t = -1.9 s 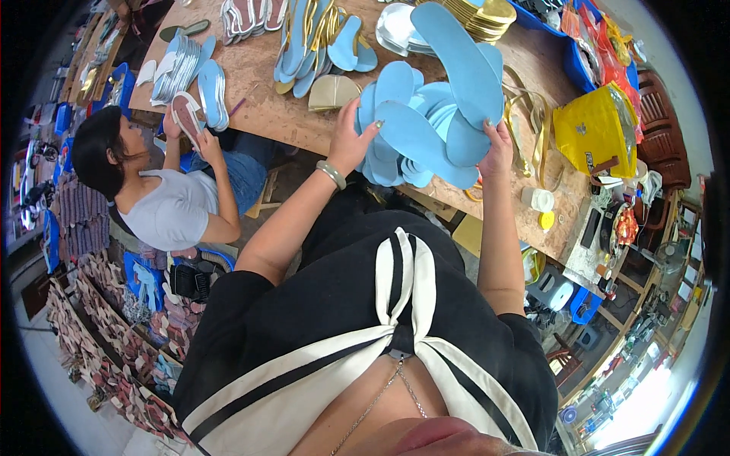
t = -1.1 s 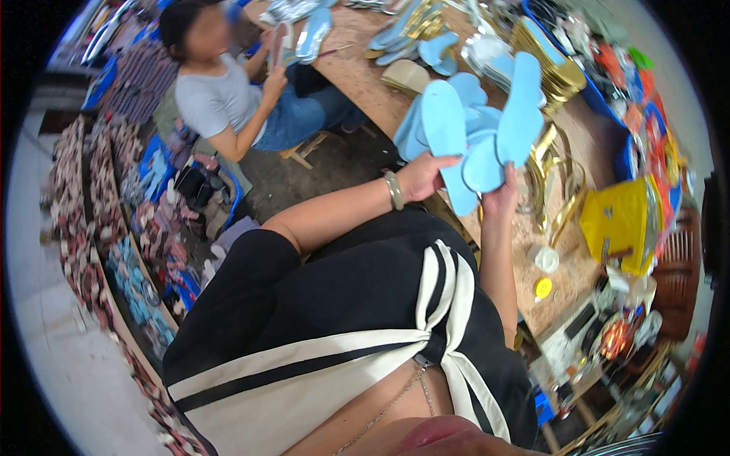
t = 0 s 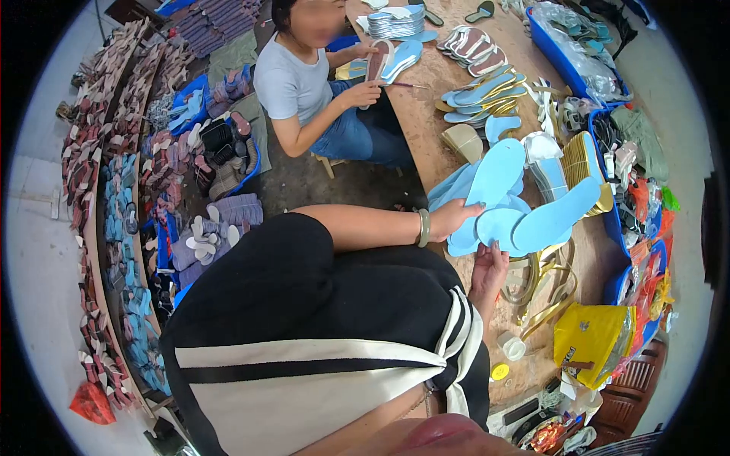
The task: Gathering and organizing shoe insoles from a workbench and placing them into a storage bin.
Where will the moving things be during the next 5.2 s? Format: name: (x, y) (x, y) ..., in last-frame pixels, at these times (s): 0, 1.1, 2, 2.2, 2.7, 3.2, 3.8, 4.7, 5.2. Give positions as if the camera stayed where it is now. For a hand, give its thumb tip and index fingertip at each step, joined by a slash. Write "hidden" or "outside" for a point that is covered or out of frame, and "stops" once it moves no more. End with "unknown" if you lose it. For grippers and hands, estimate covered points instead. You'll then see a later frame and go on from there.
light blue insole: (488, 192) (487, 164) (491, 178) (503, 185) (514, 174) (510, 180) (509, 187) (519, 178) (529, 185)
left hand: (485, 205)/(488, 210) (482, 173)/(490, 183) (497, 172)/(500, 185) (508, 187)/(509, 199) (506, 193)/(523, 200) (503, 196)/(520, 204) (500, 202)/(517, 211) (519, 189)/(529, 206) (525, 209)/(536, 206)
right hand: (496, 244)/(502, 235) (493, 218)/(502, 213) (507, 236)/(532, 222) (504, 232)/(514, 207) (525, 228)/(525, 199) (527, 234)/(524, 200) (520, 236)/(519, 207) (516, 229)/(528, 205) (516, 224)/(531, 218)

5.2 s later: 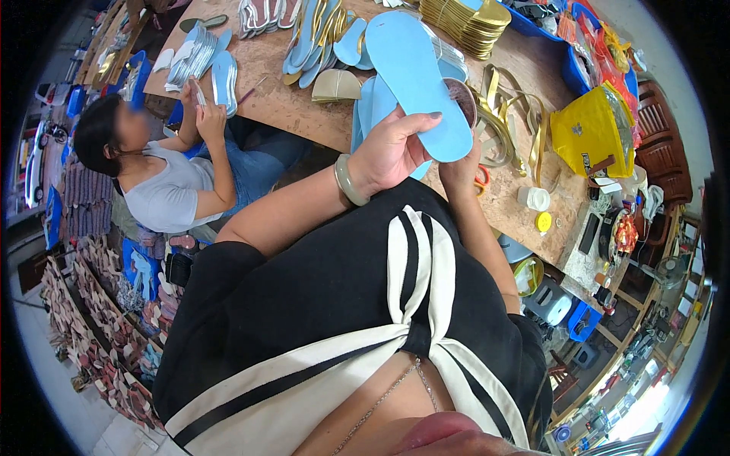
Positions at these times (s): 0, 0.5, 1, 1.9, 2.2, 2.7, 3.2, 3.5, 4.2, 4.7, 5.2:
light blue insole: (417, 84) (402, 81) (304, 81) (329, 134) (367, 122) (385, 106) stops
pair of blue and maroon insoles: (460, 103) (449, 99) (450, 109) (430, 101) stops
gold strap: hidden hidden hidden (477, 144) (485, 156) (502, 125) (443, 165) (446, 166) (448, 164) (441, 163) (447, 166)
yellow jar lid: (543, 222) (543, 222) (543, 222) (543, 222) (543, 222) (543, 222) (543, 222) (545, 220) (549, 212) (535, 196) hidden
small white plastic jar: (533, 198) (533, 198) (533, 198) (533, 198) (533, 198) (533, 198) (527, 194) (521, 193) stops
left hand: (434, 116)/(441, 99) (428, 119)/(441, 97) (321, 113)/(342, 98) (331, 158)/(352, 142) (375, 136)/(375, 130) (461, 144)/(460, 139) (430, 144)/(435, 140) (430, 160)/(432, 157) (437, 167)/(439, 164) (432, 170)/(435, 167) (439, 179)/(442, 177)
right hand: (440, 125)/(448, 105) (437, 124)/(442, 103) (449, 124)/(454, 102) (475, 164)/(475, 160) (506, 166)/(507, 157) (509, 118)/(510, 108) (521, 192)/(542, 186) (540, 216)/(558, 217) (538, 214)/(554, 204) (527, 201)/(538, 184) (521, 190)/(530, 182)

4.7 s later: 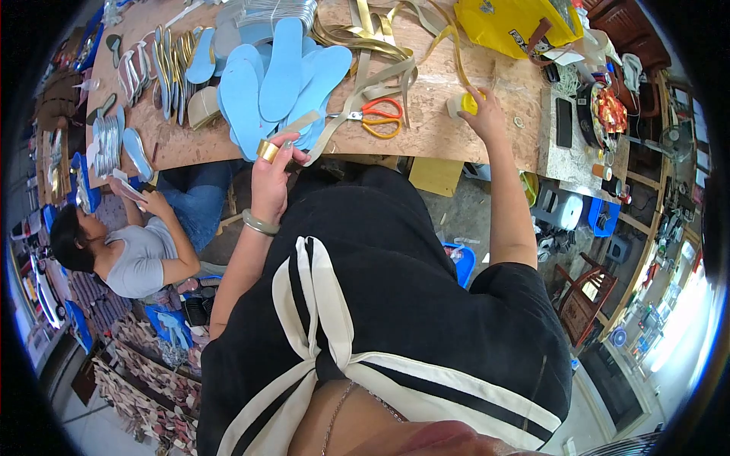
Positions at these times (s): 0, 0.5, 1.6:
gold strap: (299, 130) (310, 129) (345, 146)
yellow jar lid: (469, 104) hidden (328, 121)
small white plastic jar: (457, 106) (455, 109) (358, 104)
left hand: (289, 144)/(297, 137) (306, 147)/(315, 141) (315, 75)/(356, 83)
right hand: (462, 113)/(467, 88) (451, 103)/(458, 90) (338, 145)/(311, 120)

